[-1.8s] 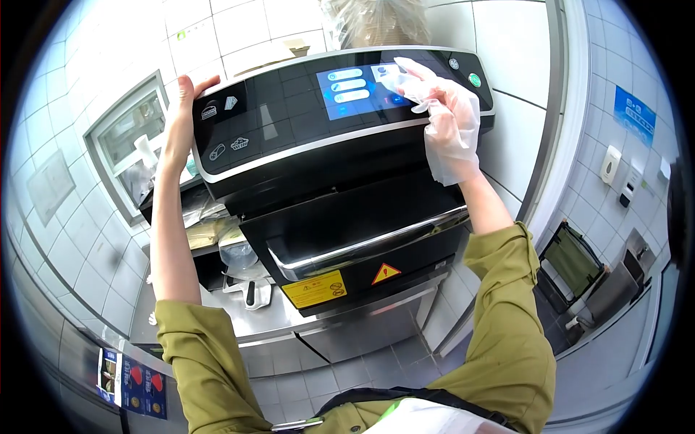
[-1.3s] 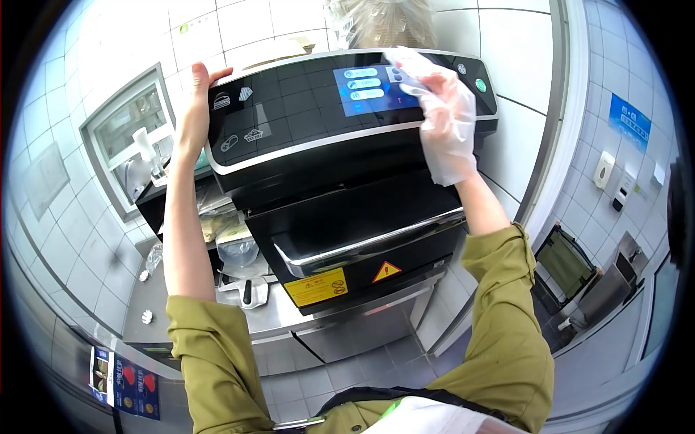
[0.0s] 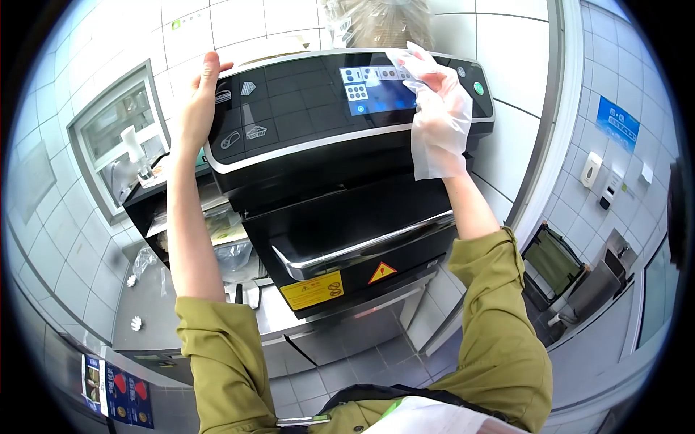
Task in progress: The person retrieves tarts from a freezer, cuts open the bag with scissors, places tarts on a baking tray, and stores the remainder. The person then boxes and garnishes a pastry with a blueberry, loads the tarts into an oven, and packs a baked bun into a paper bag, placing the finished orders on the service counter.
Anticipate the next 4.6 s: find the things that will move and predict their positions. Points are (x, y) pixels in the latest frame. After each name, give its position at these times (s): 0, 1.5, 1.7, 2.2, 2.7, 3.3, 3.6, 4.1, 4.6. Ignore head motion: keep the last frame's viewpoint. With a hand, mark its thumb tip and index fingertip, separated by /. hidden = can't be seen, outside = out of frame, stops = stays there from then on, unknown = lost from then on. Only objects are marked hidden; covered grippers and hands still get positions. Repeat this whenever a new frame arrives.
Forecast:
left hand: (208, 55)/(230, 68) (211, 55)/(229, 68) (209, 56)/(229, 68) (211, 60)/(226, 61) (125, 248)/(129, 243) (199, 255)/(203, 246) (227, 239)/(226, 238) (226, 243)/(229, 240) (221, 235)/(222, 232)
right hand: (419, 89)/(416, 75) (423, 121)/(413, 116) (430, 120)/(421, 114) (433, 112)/(424, 96) (307, 368)/(290, 366) (191, 306)/(192, 300) (215, 299)/(217, 295) (210, 292)/(211, 290) (214, 284)/(216, 280)

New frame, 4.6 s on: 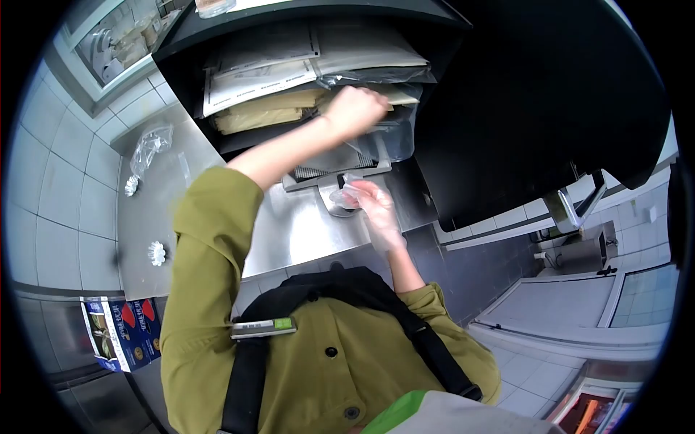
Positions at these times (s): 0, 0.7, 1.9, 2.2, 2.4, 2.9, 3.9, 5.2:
white paper bag with green print: (389, 98) (206, 219) (166, 263) (188, 247) (195, 241) (182, 244) (162, 264) (186, 252)
round brown baked bun: hidden (307, 138) (307, 138) (307, 138) (307, 138) (307, 138) (277, 147) hidden
left hand: (374, 114)/(376, 109) (181, 224)/(173, 220) (241, 249)/(238, 250) (235, 236)/(233, 233) (248, 236)/(246, 226) (225, 231)/(219, 217) (213, 241)/(210, 232) (195, 246)/(183, 232)
right hand: (356, 191)/(351, 182) (286, 200)/(277, 201) (245, 237)/(242, 237) (260, 240)/(255, 229) (251, 240)/(252, 238) (321, 144)/(328, 139) (292, 130)/(276, 135) (262, 245)/(255, 236)

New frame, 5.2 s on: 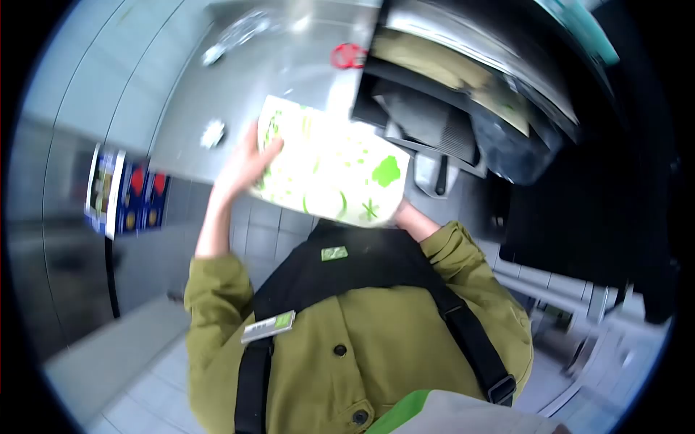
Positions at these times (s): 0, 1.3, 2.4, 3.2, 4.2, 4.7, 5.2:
white paper bag with green print: (328, 163) outside outside outside hidden hidden hidden
left hand: (283, 148)/(272, 126) (506, 426)/(497, 432) outside outside unknown
right hand: (350, 182)/(344, 169) outside outside outside (218, 192)/(228, 184) (277, 84)/(291, 80) (246, 30)/(247, 28)

